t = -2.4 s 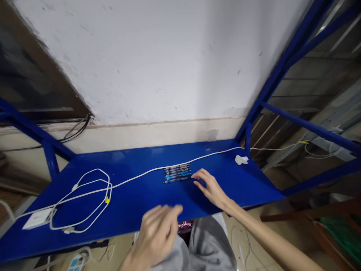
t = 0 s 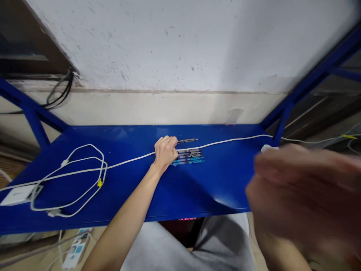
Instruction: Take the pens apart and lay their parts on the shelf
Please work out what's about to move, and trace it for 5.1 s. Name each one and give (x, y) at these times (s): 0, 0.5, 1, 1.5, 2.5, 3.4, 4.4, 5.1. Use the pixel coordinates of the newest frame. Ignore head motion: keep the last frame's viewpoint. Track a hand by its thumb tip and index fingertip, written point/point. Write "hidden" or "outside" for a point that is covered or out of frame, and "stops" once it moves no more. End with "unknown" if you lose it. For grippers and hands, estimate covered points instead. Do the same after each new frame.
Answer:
black pen with clear barrel: (183, 142) (184, 143) (186, 143) (183, 145) (186, 148) stops

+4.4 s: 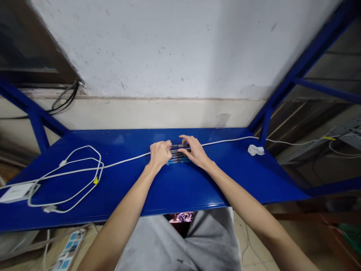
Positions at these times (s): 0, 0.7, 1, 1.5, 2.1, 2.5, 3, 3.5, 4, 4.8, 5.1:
black pen with clear barrel: (176, 146) (178, 147) (177, 147) (179, 146) (180, 146) (173, 143) (178, 145) (181, 164) (176, 178) (178, 182) (179, 183)
thin ink refill: hidden hidden hidden hidden hidden (184, 141) (191, 143) (198, 145) (204, 185) (197, 186) (197, 186)
left hand: (168, 148)/(170, 150) (170, 148)/(172, 152) (170, 147)/(173, 151) (181, 146)/(175, 149) (180, 146)/(180, 147) (175, 143)/(176, 144) (181, 145)/(182, 146) (183, 153)/(184, 153) (180, 167)/(180, 166) (183, 169)/(182, 169) (184, 171)/(183, 170)
right hand: (181, 147)/(179, 143) (181, 147)/(179, 145) (183, 146)/(181, 147) (189, 146)/(180, 146) (185, 145)/(182, 147) (194, 138)/(194, 141) (187, 143)/(186, 149) (198, 132)/(198, 140) (189, 176)/(198, 182) (187, 173)/(187, 173) (186, 177)/(187, 176)

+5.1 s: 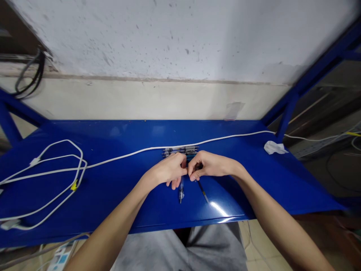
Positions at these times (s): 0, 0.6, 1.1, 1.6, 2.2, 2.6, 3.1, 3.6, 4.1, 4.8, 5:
blue pen with clear barrel: (186, 162) (186, 162) (186, 162) (184, 162) (186, 135) (181, 142) (182, 145) (182, 145) (184, 142) (168, 140) (169, 140)
left hand: (188, 173)/(186, 172) (189, 172)/(186, 170) (191, 149)/(181, 157) (173, 135)/(167, 147) (186, 143)/(185, 137) (171, 141)/(174, 147) (172, 144)/(175, 149) (174, 143)/(174, 149) (181, 142)/(183, 141) (169, 140)/(172, 144) (169, 140)/(172, 144)
right hand: (190, 183)/(193, 181) (195, 177)/(193, 178) (205, 173)/(203, 173) (198, 161)/(196, 159) (197, 126)/(195, 129) (189, 137)/(190, 144) (182, 145)/(182, 141) (186, 142)/(185, 145) (190, 142)/(183, 142) (199, 134)/(197, 138) (196, 135)/(195, 141)

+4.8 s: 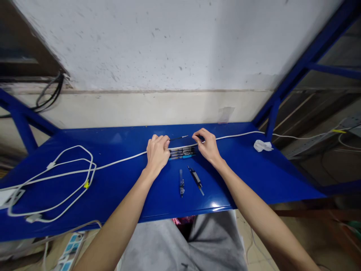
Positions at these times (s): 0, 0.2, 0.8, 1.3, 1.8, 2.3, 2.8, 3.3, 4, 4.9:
blue pen with clear barrel: (166, 141) (167, 141) (168, 141) (169, 140) (171, 142) (172, 143) (176, 146) (174, 147) (176, 188) (178, 183)
blue pen with clear barrel: (180, 157) (180, 157) (180, 157) (180, 157) (180, 157) (180, 157) (180, 157) (180, 157) (180, 157) (183, 144)
blue pen grip section: (200, 137) (198, 141) (192, 144) (194, 164) (202, 159) (199, 163) (195, 169) stops
thin ink refill: (178, 138) (179, 138) (180, 137) (182, 136) (184, 137) (184, 134) (187, 138) (198, 156) (189, 184) (189, 184)
left hand: (167, 142)/(170, 146) (168, 142)/(171, 146) (169, 142)/(172, 145) (171, 141)/(175, 144) (172, 142)/(176, 145) (175, 142)/(177, 145) (181, 145)/(182, 147) (177, 147)/(176, 146) (178, 167)/(176, 171) (178, 143)/(179, 145)
right hand: (194, 135)/(192, 139) (191, 136)/(190, 142) (183, 147)/(184, 148) (186, 169)/(185, 174) (197, 162)/(194, 161) (197, 164)/(196, 164) (190, 133)/(189, 132) (192, 138)/(192, 137) (188, 159)/(189, 157) (188, 137)/(188, 142)

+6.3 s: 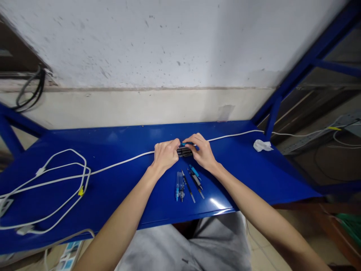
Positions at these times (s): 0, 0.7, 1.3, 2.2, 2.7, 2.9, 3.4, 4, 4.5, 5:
blue pen with clear barrel: (182, 145) (180, 151) (182, 150) (169, 144) stops
blue pen grip section: hidden hidden hidden (200, 144) (191, 163) (191, 163) (190, 167) (191, 166) (194, 164) (199, 162)
right hand: (186, 143)/(182, 144) (185, 147)/(184, 149) (185, 147)/(183, 148) (192, 142)/(192, 148) (179, 173)/(183, 170) (180, 171)/(182, 173) (182, 176)/(182, 179) (184, 174)/(184, 178) (186, 173)/(184, 173) (199, 161)/(195, 160)

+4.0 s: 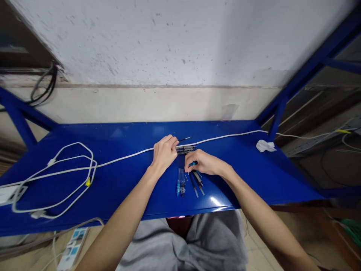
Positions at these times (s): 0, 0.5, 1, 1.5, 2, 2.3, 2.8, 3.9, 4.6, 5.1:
blue pen with clear barrel: (175, 142) (175, 142) (175, 141) (176, 141) (177, 141) (176, 144) (175, 145) (175, 181) stops
black pen with clear barrel: (182, 153) (182, 153) (182, 153) (182, 153) (182, 153) hidden hidden (183, 148) (181, 135) (185, 142)
blue pen grip section: (193, 163) (196, 162) (200, 160) (200, 168) stops
thin ink refill: (184, 139) (184, 138) (184, 138) (184, 137) (196, 153) (194, 173) (195, 180) stops
left hand: (175, 141)/(177, 147) (175, 141)/(178, 146) (175, 141)/(177, 146) (179, 140)/(181, 145) (181, 141)/(182, 138) (180, 142)/(179, 142) (179, 142)/(179, 143) (177, 153)/(177, 151) (174, 140)/(175, 144) (177, 144)/(178, 148)
right hand: (185, 171)/(185, 175) (188, 170)/(185, 169) (201, 159)/(197, 158) (190, 133)/(190, 135) (201, 134)/(201, 136) (187, 161)/(186, 160) (186, 167)/(186, 165) (190, 146)/(190, 148) (187, 137)/(185, 136) (189, 141)/(188, 143)

